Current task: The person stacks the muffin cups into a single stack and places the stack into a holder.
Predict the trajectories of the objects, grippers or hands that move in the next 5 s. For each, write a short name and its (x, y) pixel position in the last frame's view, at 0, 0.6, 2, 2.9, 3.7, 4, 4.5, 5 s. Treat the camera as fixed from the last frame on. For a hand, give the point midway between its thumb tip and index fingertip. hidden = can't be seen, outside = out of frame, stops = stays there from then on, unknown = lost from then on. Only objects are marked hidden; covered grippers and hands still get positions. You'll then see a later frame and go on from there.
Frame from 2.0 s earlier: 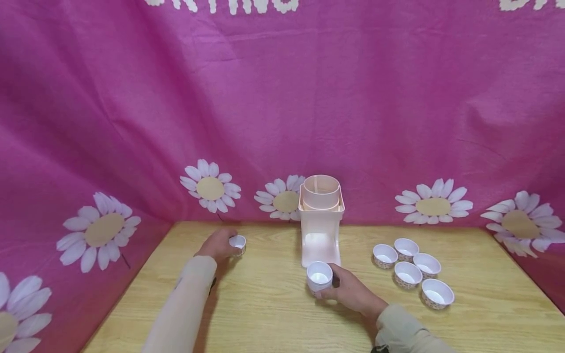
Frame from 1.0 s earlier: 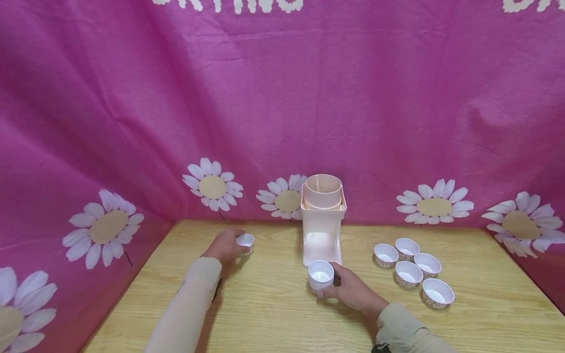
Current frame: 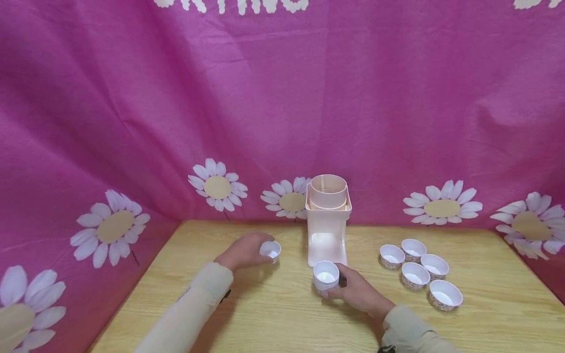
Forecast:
white patterned muffin cup: (270, 252) (281, 245) (319, 256) (326, 269) (327, 272) stops
left hand: (278, 247) (288, 243) (326, 252) (332, 264) (330, 261) (327, 264) (321, 264) (326, 264)
right hand: (324, 276) (324, 275) (324, 276) (324, 274) (324, 276) (325, 275) (338, 273) (349, 275)

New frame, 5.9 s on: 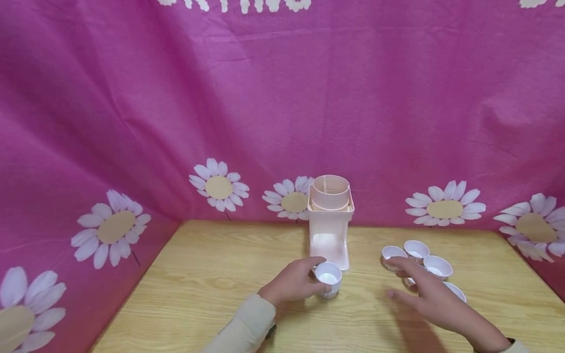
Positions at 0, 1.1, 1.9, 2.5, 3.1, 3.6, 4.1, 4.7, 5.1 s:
white patterned muffin cup: (456, 292) (456, 292) (448, 294) (451, 290) (416, 275) (390, 271) (358, 264) (339, 263) (332, 264)
right hand: (384, 271) (440, 279) (441, 290) (443, 285) (409, 272) (384, 268) (355, 263) (340, 261) (333, 264)

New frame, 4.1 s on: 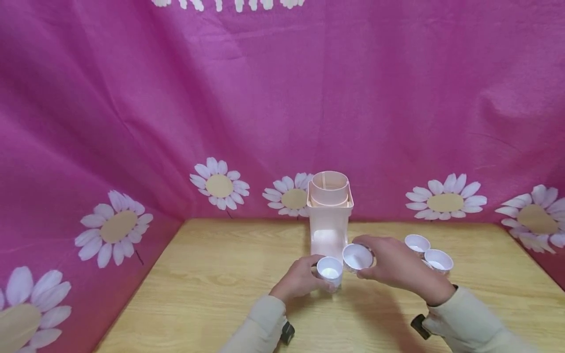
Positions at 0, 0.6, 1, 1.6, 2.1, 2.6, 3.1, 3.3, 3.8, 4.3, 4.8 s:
white patterned muffin cup: (357, 258) (339, 258) (332, 259) (331, 262) (331, 264) stops
right hand: (355, 257) (340, 256) (333, 260) (333, 264) (332, 263) (331, 266) (331, 261) (336, 258) (388, 240) (430, 237) (437, 253)

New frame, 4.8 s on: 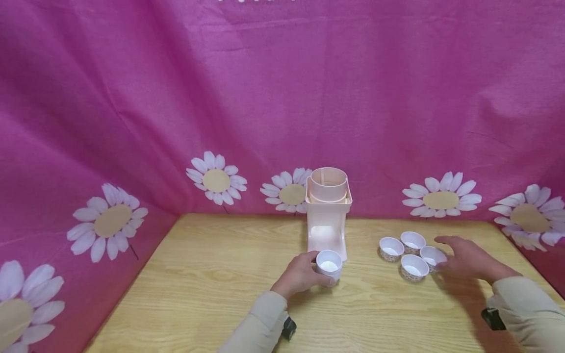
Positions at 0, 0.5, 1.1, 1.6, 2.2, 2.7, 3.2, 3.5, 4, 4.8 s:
white patterned muffin cup: (433, 259) (434, 259) (440, 258) (432, 241) (405, 244) (379, 252) (355, 249) (340, 250) (331, 256) (330, 260)
right hand: (432, 250) (428, 254) (434, 252) (425, 239) (399, 242) (374, 248) (353, 247) (339, 248) (330, 253) (330, 258)

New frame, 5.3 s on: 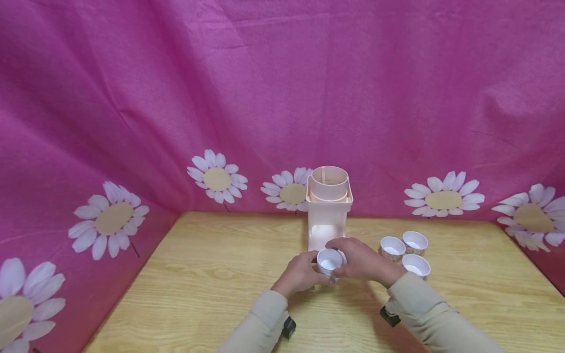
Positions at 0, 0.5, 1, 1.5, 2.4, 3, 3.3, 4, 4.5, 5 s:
white patterned muffin cup: (416, 267) (416, 267) (416, 267) (416, 267) (413, 265) (415, 266) (415, 266) (411, 259) (397, 253) (378, 246)
right hand: (331, 258) (358, 244) (384, 243) (407, 249) (408, 257) (407, 258) (407, 259) (403, 254) (389, 249) (370, 243)

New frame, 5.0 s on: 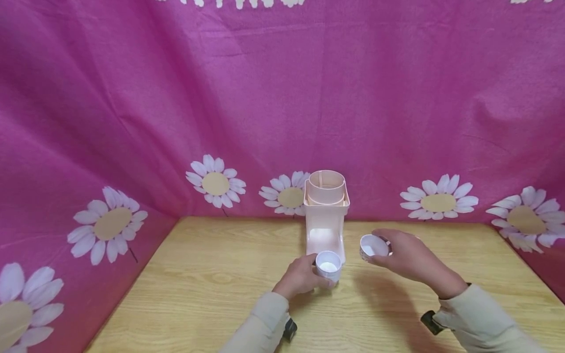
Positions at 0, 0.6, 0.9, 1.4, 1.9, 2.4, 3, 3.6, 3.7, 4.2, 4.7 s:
white patterned muffin cup: (374, 248) (355, 248) (346, 248) (336, 249) (332, 254) (332, 255) (330, 258) stops
right hand: (367, 246) (352, 247) (343, 249) (335, 250) (333, 254) (332, 255) (331, 258) (330, 252) (332, 252) (364, 236) (382, 228)

